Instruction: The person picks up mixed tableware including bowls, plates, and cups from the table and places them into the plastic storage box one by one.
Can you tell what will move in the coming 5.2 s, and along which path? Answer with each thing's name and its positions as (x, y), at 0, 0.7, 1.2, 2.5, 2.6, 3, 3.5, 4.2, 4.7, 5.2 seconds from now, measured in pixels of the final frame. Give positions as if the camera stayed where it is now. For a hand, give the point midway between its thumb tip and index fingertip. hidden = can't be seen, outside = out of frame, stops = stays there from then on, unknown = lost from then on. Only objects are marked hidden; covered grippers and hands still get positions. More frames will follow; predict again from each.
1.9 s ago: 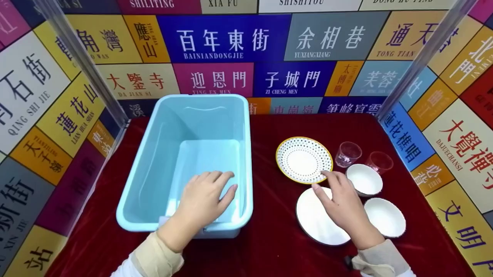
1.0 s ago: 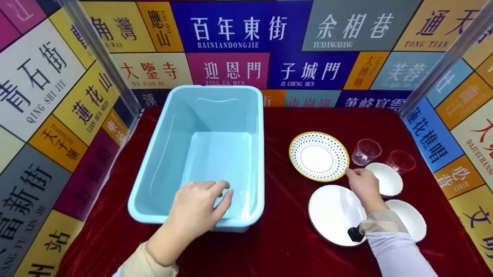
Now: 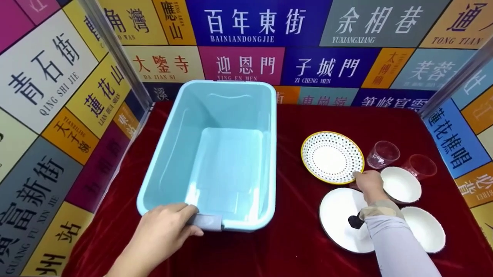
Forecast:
yellow-rimmed dotted plate: (333, 158) (332, 157) (335, 158) (345, 165) (345, 167) (347, 174) (343, 182) (325, 200) (304, 207) (297, 211)
left hand: (205, 223) (204, 221) (205, 221) (205, 221) (205, 221) (205, 223) (208, 221) (229, 186) (261, 188) (264, 195)
right hand: (359, 171) (356, 171) (359, 171) (377, 177) (378, 179) (381, 184) (384, 188) (370, 198) (352, 201) (344, 205)

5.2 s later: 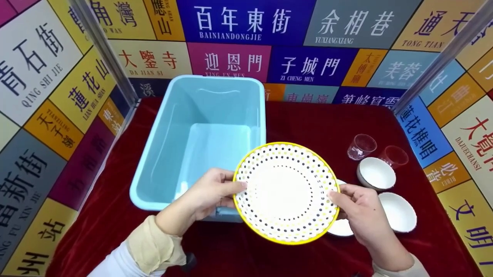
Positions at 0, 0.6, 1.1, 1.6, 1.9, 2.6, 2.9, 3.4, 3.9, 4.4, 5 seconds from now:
yellow-rimmed dotted plate: (287, 193) (280, 186) (269, 176) (239, 143) (222, 123) (220, 104) (220, 100) (218, 109) (219, 122) (219, 130) (218, 136)
left hand: (256, 181) (249, 177) (238, 168) (212, 149) (200, 135) (200, 113) (201, 111) (203, 119) (201, 129) (202, 136) (203, 140)
right hand: (329, 188) (325, 181) (333, 183) (345, 189) (347, 192) (350, 195) (352, 197) (361, 202) (365, 203) (375, 206) (381, 208)

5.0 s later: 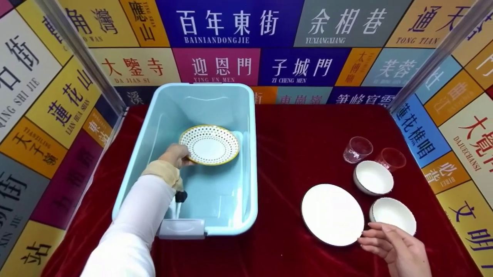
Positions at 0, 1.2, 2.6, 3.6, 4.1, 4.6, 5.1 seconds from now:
left hand: (193, 150) (196, 156) (195, 149) (196, 141) (202, 144) (203, 147) (206, 145)
right hand: (379, 220) (380, 221) (373, 225) (366, 230) (362, 233) (359, 232) (355, 230)

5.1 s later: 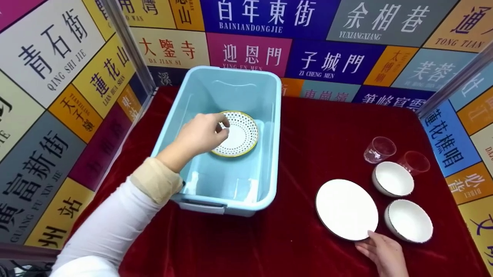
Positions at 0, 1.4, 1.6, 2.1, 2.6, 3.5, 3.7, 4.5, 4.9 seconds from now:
white plate with dark rim: (347, 210) (346, 210) (346, 211) (349, 212) (347, 211) (345, 215) (342, 217) (340, 221) (340, 222)
left hand: (233, 125) (245, 171) (248, 175) (259, 186) (271, 187) (301, 189) (304, 190) (309, 202) (307, 203)

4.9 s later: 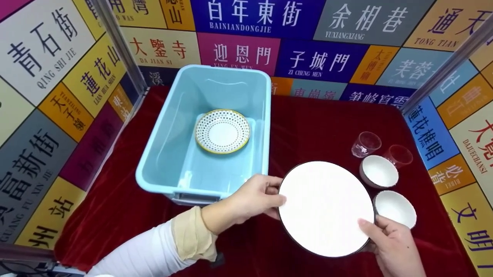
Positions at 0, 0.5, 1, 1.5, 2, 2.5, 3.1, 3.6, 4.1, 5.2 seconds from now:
white plate with dark rim: (327, 209) (326, 205) (322, 192) (297, 165) (279, 151) (260, 138) (238, 120) (234, 108) (234, 101) (227, 98)
left hand: (296, 192) (294, 188) (289, 178) (266, 157) (250, 149) (233, 140) (216, 128) (213, 116) (215, 109) (211, 108)
right hand: (358, 214) (366, 211) (369, 213) (370, 215) (372, 215) (371, 213) (374, 219) (375, 221) (376, 223) (376, 226)

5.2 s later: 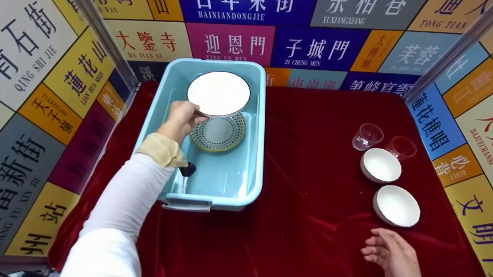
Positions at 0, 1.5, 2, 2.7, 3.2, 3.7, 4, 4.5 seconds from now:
white plate with dark rim: (219, 94) (217, 112) (216, 117) (216, 120) (215, 121) (215, 123) stops
left hand: (203, 105) (199, 117) (197, 119) (199, 123) (198, 122) (198, 123) stops
right hand: (378, 225) (379, 226) (383, 223) (387, 225) (389, 224) stops

